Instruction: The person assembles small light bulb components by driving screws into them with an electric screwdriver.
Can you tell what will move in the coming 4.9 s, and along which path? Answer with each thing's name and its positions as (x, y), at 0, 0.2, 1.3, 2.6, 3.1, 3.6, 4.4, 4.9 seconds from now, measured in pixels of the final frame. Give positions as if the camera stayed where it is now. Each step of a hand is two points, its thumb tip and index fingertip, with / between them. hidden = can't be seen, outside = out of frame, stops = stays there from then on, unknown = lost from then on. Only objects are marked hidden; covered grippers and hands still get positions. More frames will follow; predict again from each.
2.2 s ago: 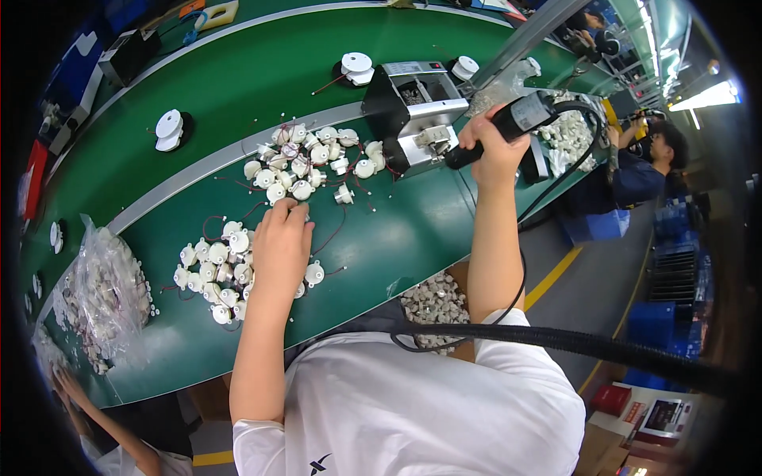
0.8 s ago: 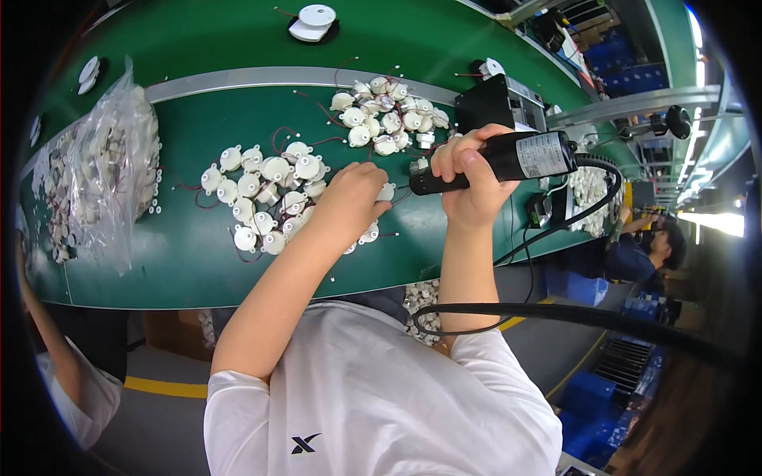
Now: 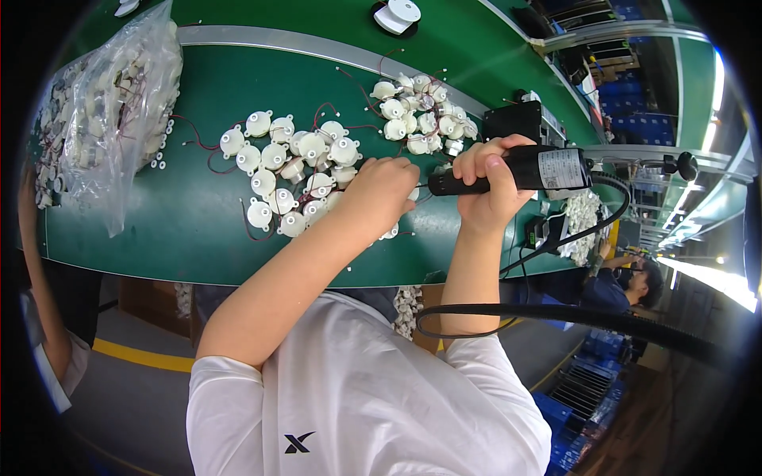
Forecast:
black electric screwdriver: (512, 170) (507, 173) (593, 215) (533, 170) (523, 166) (538, 175) (547, 178) (549, 183)
white wired bulb component: (445, 173) (445, 173) (445, 173) (426, 175) (428, 177) (433, 183) (436, 184) hidden
left hand: (407, 206)/(410, 184) (408, 206)/(408, 187) (361, 200)/(380, 177) (421, 189)/(428, 166) (425, 191)/(429, 167) (432, 180)/(435, 168) (441, 175)/(438, 170) (445, 181)/(441, 174)
right hand: (487, 158)/(508, 141) (478, 158)/(502, 143) (593, 199)/(601, 197) (506, 152)/(522, 145) (495, 147)/(512, 138) (518, 155)/(533, 145) (534, 157)/(547, 151) (541, 165)/(553, 154)

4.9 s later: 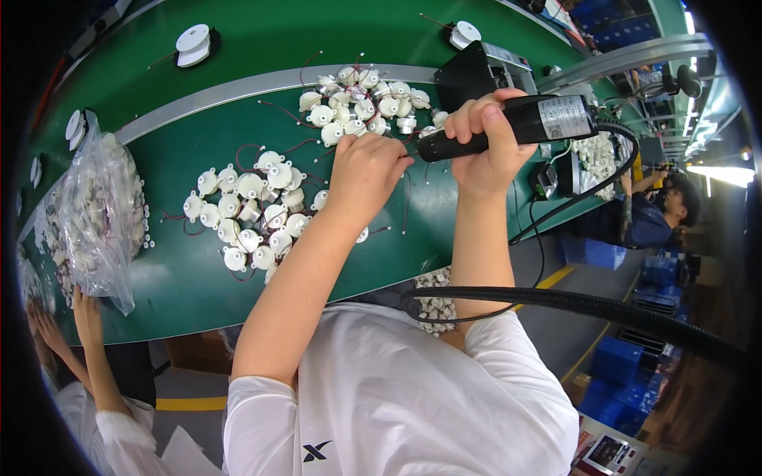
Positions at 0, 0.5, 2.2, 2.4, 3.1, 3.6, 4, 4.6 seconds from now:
black electric screwdriver: (507, 126) (505, 122) (490, 122) (487, 122) (569, 147) (564, 126) (559, 164) (552, 184)
white wired bulb component: hidden hidden (403, 166) (403, 167) (391, 180) hidden hidden hidden
white wired bulb component: (428, 135) (428, 135) (428, 135) (428, 135) (428, 135) (428, 135) (425, 161) (421, 195)
left hand: (407, 163)/(400, 157) (409, 164)/(401, 159) (399, 178)/(395, 161) (400, 178)/(394, 165) (384, 189)/(378, 174) (324, 206)/(326, 169) (422, 145)/(428, 126) (422, 209)/(421, 188)
right hand: (488, 110)/(500, 92) (487, 110)/(498, 87) (463, 111)/(479, 90) (456, 111)/(473, 93) (555, 132)/(572, 120) (550, 108)/(563, 105) (532, 149)/(544, 144) (516, 177)/(537, 156)

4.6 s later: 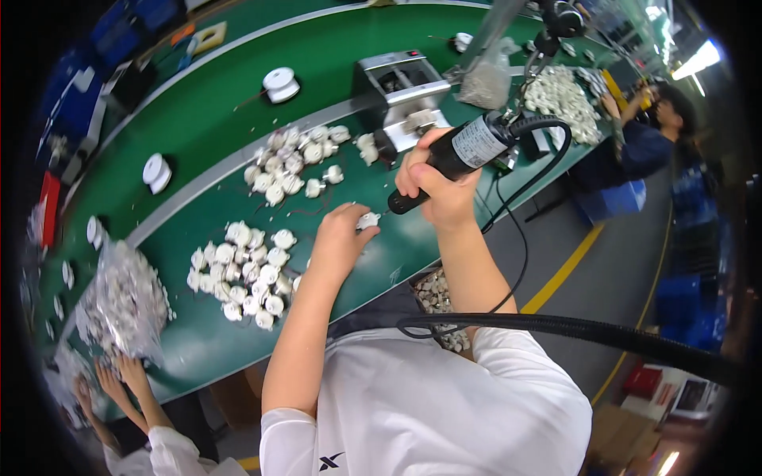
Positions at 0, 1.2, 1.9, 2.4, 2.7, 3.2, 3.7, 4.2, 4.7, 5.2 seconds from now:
black electric screwdriver: (452, 159) (391, 172) (475, 98) (470, 140) (415, 153) (345, 146) (336, 157) (457, 106) (480, 88) (456, 124)
white wired bulb component: (314, 188) (314, 188) (314, 188) (320, 199) (323, 206) (328, 208) hidden hidden hidden hidden
white wired bulb component: (333, 175) (333, 175) (333, 175) (333, 175) (333, 175) (333, 175) (333, 175) (333, 175) (334, 202) (334, 228)
left hand: (376, 232)/(367, 214) (377, 232)/(367, 220) (308, 268)/(309, 251) (315, 208)/(313, 193) (331, 224)/(324, 212) (337, 216)/(319, 207) (340, 215)/(324, 212) (333, 234)/(320, 226) (328, 243)/(330, 209) (341, 237)/(330, 217)
right hand: (409, 171)/(424, 141) (352, 189)/(362, 170) (451, 86)/(465, 70) (441, 141)/(453, 120) (377, 167)/(388, 134) (311, 164)/(316, 134) (301, 179)/(307, 161) (434, 96)/(440, 73) (458, 79)/(465, 64) (428, 123)/(438, 107)

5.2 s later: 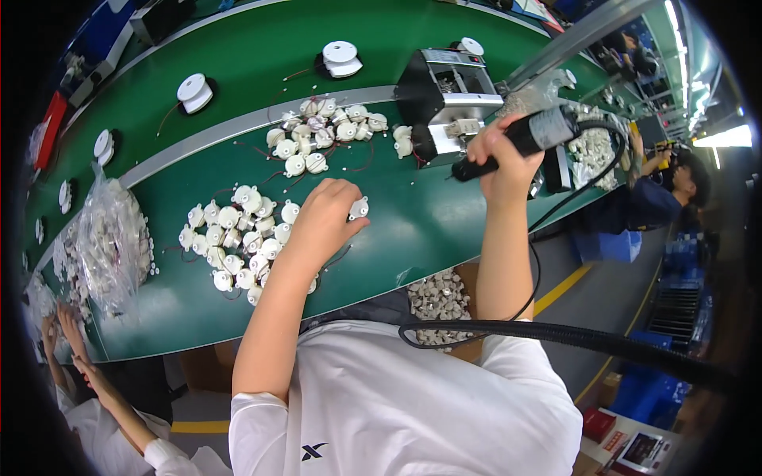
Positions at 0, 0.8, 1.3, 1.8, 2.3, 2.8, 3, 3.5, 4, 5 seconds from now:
black electric screwdriver: (516, 143) (429, 169) (423, 171) (556, 133) (539, 129) (526, 180) (515, 175) (522, 175) (492, 138) (475, 138)
white wired bulb component: (358, 209) (371, 204) (371, 202) (338, 227) hidden hidden hidden hidden hidden hidden
white wired bulb component: (404, 148) (404, 148) (404, 148) (404, 148) (404, 148) (406, 151) (407, 153) (417, 174) stops
white wired bulb component: (402, 134) (402, 134) (402, 134) (402, 134) (402, 134) (401, 152) (401, 158) (400, 175) (391, 174) hidden
left hand: (361, 220)/(356, 198) (368, 220)/(366, 202) (369, 218)/(365, 203) (333, 240)/(329, 225) (368, 200)/(368, 172) (402, 156)/(404, 125) (404, 162)/(407, 133) (399, 186)/(411, 165) (405, 183)/(404, 153) (414, 190)/(411, 178)
right hand: (490, 134)/(503, 121) (392, 171)/(408, 142) (382, 176)/(399, 148) (544, 116)/(559, 103) (514, 116)/(531, 106) (495, 176)/(515, 155) (480, 172)/(500, 150) (492, 168)/(512, 148) (460, 130)/(477, 110) (441, 138)/(455, 121)

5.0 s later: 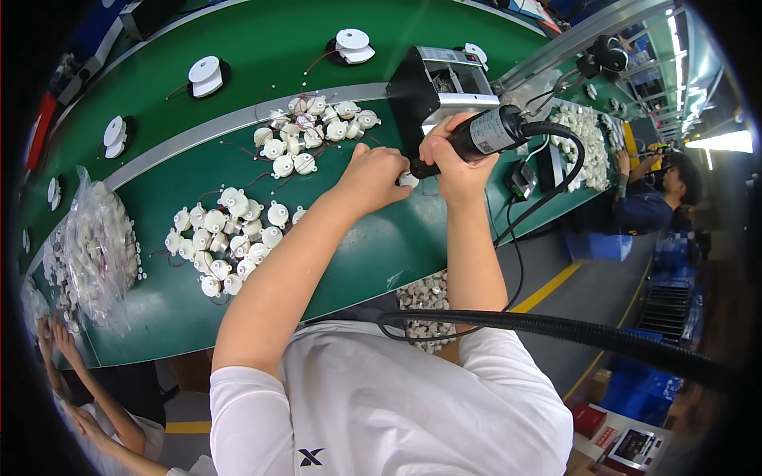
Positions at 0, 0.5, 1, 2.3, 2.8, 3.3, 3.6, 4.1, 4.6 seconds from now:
black electric screwdriver: (468, 140) (558, 138) (531, 133) (423, 135) (415, 122) (416, 125) (418, 131) stops
white wired bulb component: (408, 180) (387, 215) stops
left hand: (403, 192)/(401, 179) (376, 229)/(382, 209) (363, 208)/(374, 176) (370, 198)/(372, 161) (367, 200)/(369, 170) (370, 198)/(371, 169) (369, 198)/(372, 164) stops
right hand: (432, 140)/(448, 123) (543, 124)/(557, 111) (509, 121)/(521, 113) (383, 140)/(399, 115) (473, 120)/(382, 86) (479, 126)/(383, 88) (482, 138)/(383, 90) (475, 140)/(389, 86) (473, 151)/(400, 108)

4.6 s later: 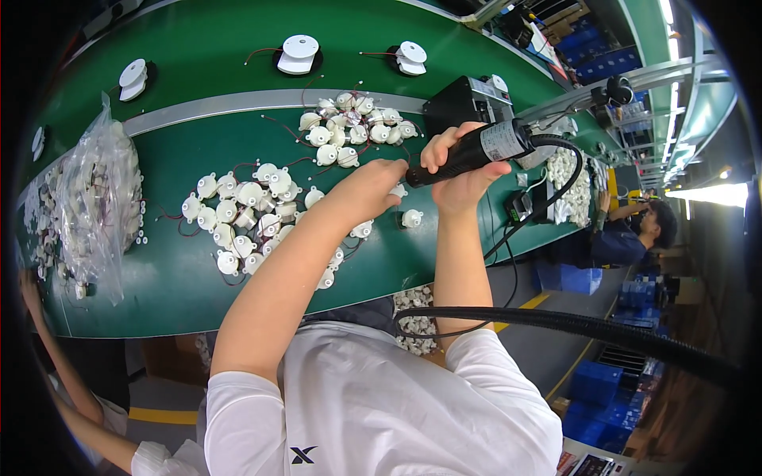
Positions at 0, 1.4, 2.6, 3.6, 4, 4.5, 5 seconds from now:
right hand: (516, 176)/(456, 128) (520, 189)/(449, 131) (528, 182)/(450, 114) (523, 186)/(456, 125) (521, 182)/(451, 114) (510, 196)/(452, 131) (514, 192)/(455, 134)

